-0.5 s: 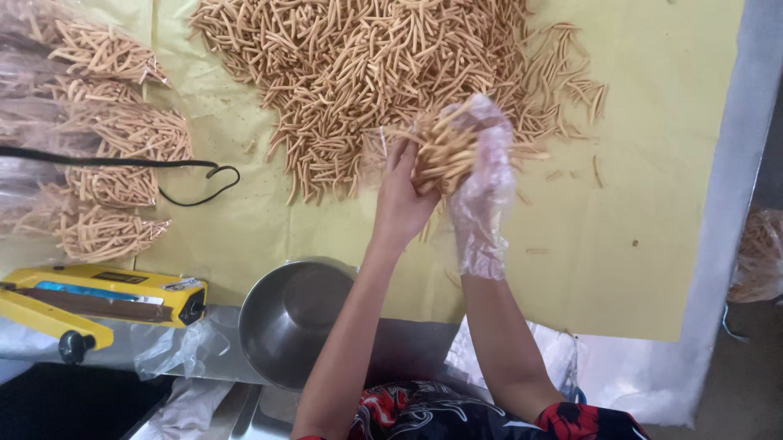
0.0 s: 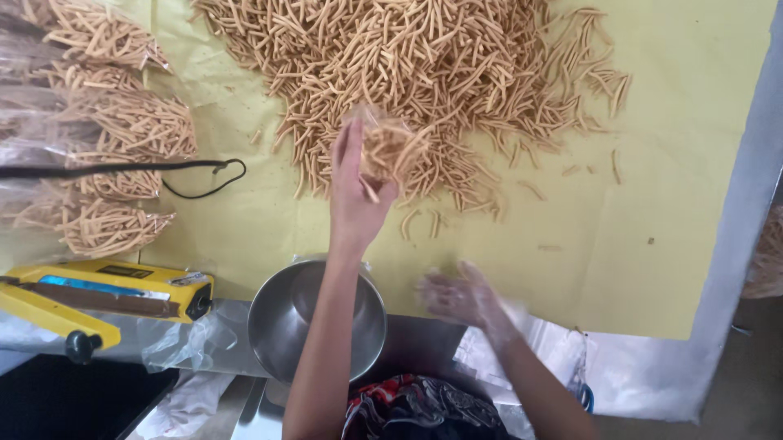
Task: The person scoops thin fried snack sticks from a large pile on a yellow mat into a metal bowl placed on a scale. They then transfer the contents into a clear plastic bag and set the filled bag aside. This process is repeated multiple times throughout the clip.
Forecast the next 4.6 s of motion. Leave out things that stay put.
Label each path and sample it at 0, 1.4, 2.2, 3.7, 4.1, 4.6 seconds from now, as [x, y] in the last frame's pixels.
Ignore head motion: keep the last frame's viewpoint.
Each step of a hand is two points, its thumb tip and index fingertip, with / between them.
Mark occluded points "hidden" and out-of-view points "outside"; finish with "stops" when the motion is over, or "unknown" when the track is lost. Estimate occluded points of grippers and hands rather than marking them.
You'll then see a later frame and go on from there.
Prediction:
clear plastic bag of snack sticks: [387, 149] [405, 167] [312, 312] [354, 293] [362, 296] [354, 313]
handful of fried snack sticks: hidden hidden hidden [490, 140] [482, 179] hidden
left hand: [391, 181]/[353, 111] [409, 200]/[378, 135] [303, 429]/[310, 341] [355, 314]/[353, 285] [353, 317]/[343, 258] [348, 343]/[341, 289]
right hand: [467, 251]/[432, 263] [455, 159]/[442, 116] [567, 159]/[572, 151] [489, 154]/[500, 130] [474, 214]/[480, 189] [499, 227]/[502, 207]

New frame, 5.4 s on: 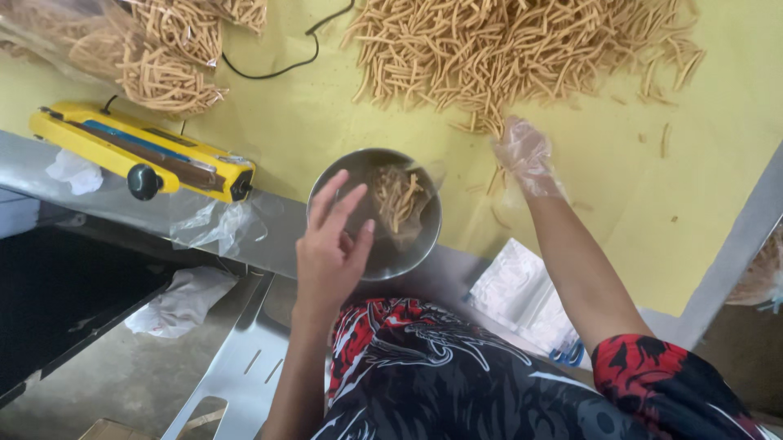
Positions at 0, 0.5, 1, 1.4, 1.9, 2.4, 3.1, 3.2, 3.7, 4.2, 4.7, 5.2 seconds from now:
clear plastic bag of snack sticks: [399, 200] [399, 200] [409, 196] [417, 192] [404, 190] [404, 198] [404, 200] [404, 200] [404, 200] [404, 200] [418, 194] [403, 219]
left hand: [371, 228]/[363, 188] [327, 243]/[314, 214] [416, 198]/[416, 186] [411, 207]/[407, 163] [401, 230]/[408, 184] [400, 213]/[403, 179] [367, 233]/[367, 202] [361, 235]/[360, 204] [352, 227]/[348, 196] [383, 214]/[385, 185] [409, 208]/[413, 197] [388, 227]/[396, 200]
right hand: [494, 140]/[511, 128] [540, 136]/[546, 145] [526, 134]/[525, 130] [443, 181]/[442, 171] [563, 148]/[571, 145] [496, 148]/[511, 143] [489, 196]/[480, 180] [534, 190]/[520, 181] [491, 177]/[503, 180] [519, 163]/[529, 172] [468, 187]/[467, 181] [407, 215]/[404, 205]

